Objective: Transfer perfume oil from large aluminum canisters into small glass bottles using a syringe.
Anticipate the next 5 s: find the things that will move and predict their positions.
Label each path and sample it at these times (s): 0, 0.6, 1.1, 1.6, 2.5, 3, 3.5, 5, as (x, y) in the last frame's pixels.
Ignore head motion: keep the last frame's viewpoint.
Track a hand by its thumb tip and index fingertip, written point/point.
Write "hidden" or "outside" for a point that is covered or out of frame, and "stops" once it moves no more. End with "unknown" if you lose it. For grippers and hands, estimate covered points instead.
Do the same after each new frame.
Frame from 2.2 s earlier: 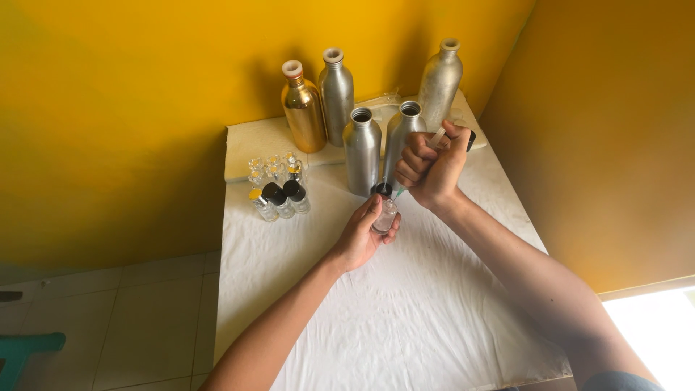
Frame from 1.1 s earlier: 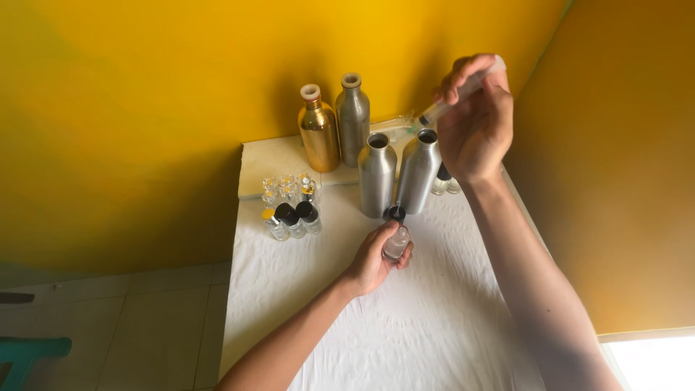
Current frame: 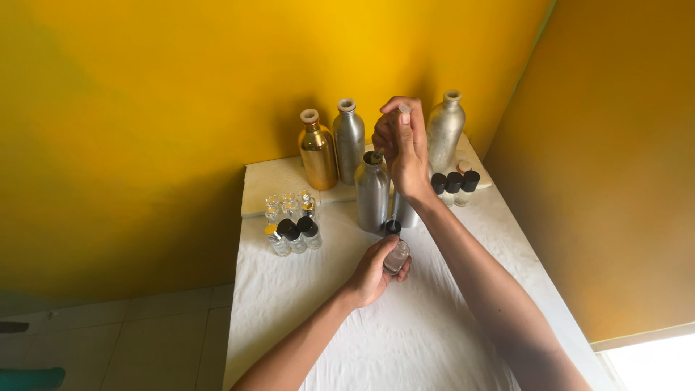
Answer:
clear plastic syringe: (390, 136) (392, 133) (390, 133) (398, 132) (404, 126) (396, 130) (457, 109) (423, 202)
right hand: (408, 117)/(386, 109) (408, 112)/(387, 107) (408, 111)/(387, 109) (418, 108)/(399, 104) (428, 103)/(407, 98) (423, 104)/(402, 96) (461, 101)/(467, 75) (451, 161)/(434, 208)

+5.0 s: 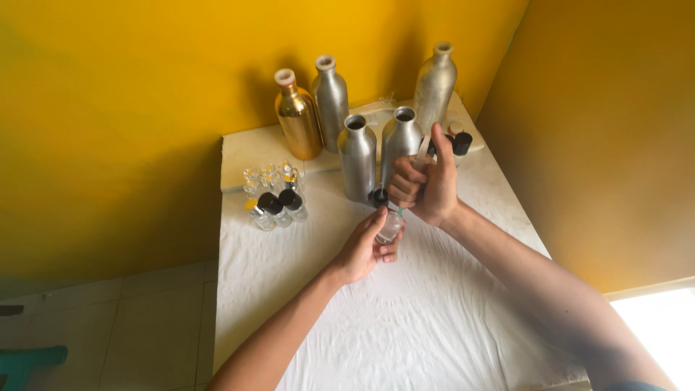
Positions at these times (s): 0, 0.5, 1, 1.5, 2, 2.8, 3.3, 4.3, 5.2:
left hand: (384, 206)/(399, 219) (389, 208)/(398, 216) (386, 208)/(395, 217) (385, 203)/(401, 224) (387, 208)/(402, 226) (385, 213)/(401, 228) (387, 218)/(405, 230) stops
right hand: (446, 127)/(428, 180) (447, 140)/(425, 189) (462, 133)/(439, 178) (462, 134)/(443, 176) (461, 136)/(446, 173) (434, 149)/(422, 173) (434, 143)/(420, 180) (443, 136)/(427, 179) (439, 130)/(431, 176)

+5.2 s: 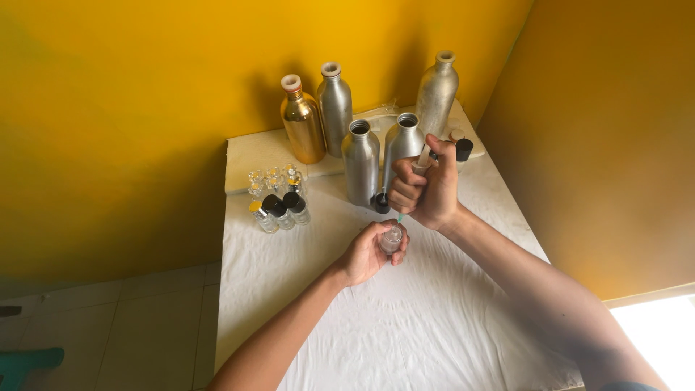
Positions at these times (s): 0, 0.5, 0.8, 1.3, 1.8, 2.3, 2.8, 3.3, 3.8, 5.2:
clear plastic syringe: (415, 179) (407, 177) (394, 174) (402, 173) (406, 172) (409, 145) (397, 95) (383, 105) stops
left hand: (388, 222)/(400, 235) (386, 220)/(402, 234) (385, 218)/(401, 231) (385, 218)/(401, 231) (384, 217)/(399, 230) (387, 218)/(401, 232) (394, 231)/(407, 245) stops
right hand: (437, 135)/(429, 179) (433, 135)/(412, 174) (402, 156)/(382, 156) (410, 161)/(395, 159) (417, 151)/(402, 146) (429, 110)/(398, 93) (420, 68)/(395, 62) (398, 80)/(377, 83) (396, 76)/(376, 82) (405, 69)/(384, 71)

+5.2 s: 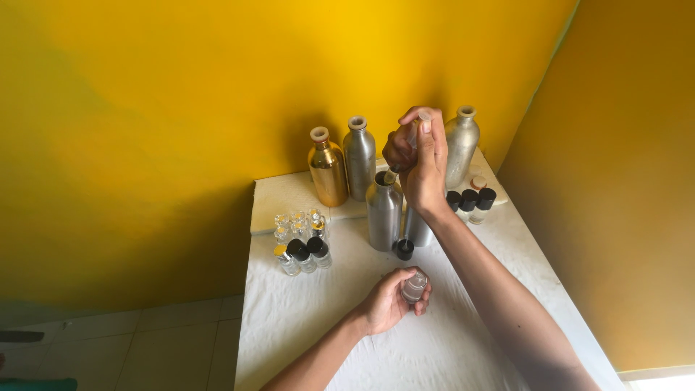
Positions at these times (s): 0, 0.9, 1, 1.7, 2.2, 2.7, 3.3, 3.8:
clear plastic syringe: (405, 150) (433, 148) (416, 183) (422, 226) (432, 231) (430, 231) (439, 231) (441, 228)
small clear glass bottle: (414, 287) (408, 282) stops
left hand: (411, 273)/(423, 287) (407, 262)/(421, 278) (404, 262)/(418, 277) (397, 260)/(413, 273) (409, 266)/(418, 278) (400, 259)/(414, 274) stops
right hand: (425, 123)/(405, 124) (441, 143)/(435, 115) (421, 171)/(401, 146) (454, 187)/(421, 219) (466, 189)/(443, 235) (462, 189)/(443, 237) (468, 195)/(455, 233) (466, 193)/(458, 229)

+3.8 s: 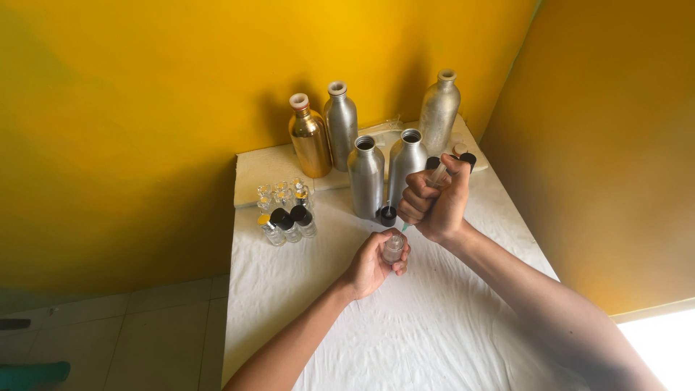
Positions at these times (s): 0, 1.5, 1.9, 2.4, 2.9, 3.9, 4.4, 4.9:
clear plastic syringe: (426, 192) (401, 175) (415, 91) (377, 113) (375, 116) (372, 118) (379, 114) (377, 114)
right hand: (450, 155)/(442, 193) (410, 155)/(389, 149) (447, 68)/(437, 69) (387, 84)/(371, 93) (384, 86)/(368, 92) (381, 86)/(362, 93) (390, 82)/(369, 84) (387, 86)/(366, 90)

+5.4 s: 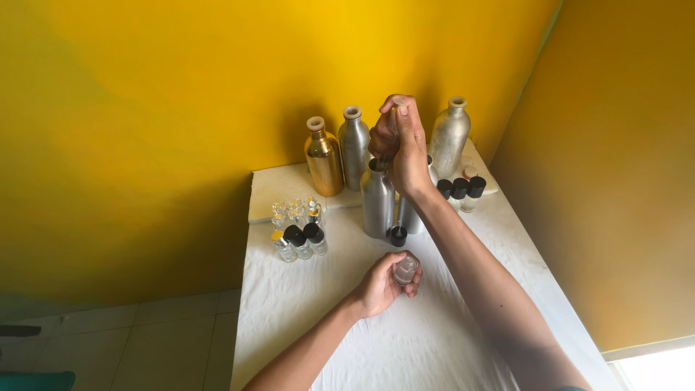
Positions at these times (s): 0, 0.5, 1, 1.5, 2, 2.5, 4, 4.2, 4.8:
clear plastic syringe: (392, 137) (409, 125) (416, 185) (427, 204) (415, 205) (432, 211) (422, 213) (423, 214) (429, 214)
right hand: (403, 107)/(387, 109) (420, 113)/(408, 96) (422, 192)/(407, 166) (431, 207)/(417, 186) (423, 206)/(400, 204) (459, 171)/(447, 215) (443, 184)/(429, 215) (442, 185)/(430, 215) (448, 183)/(435, 214)

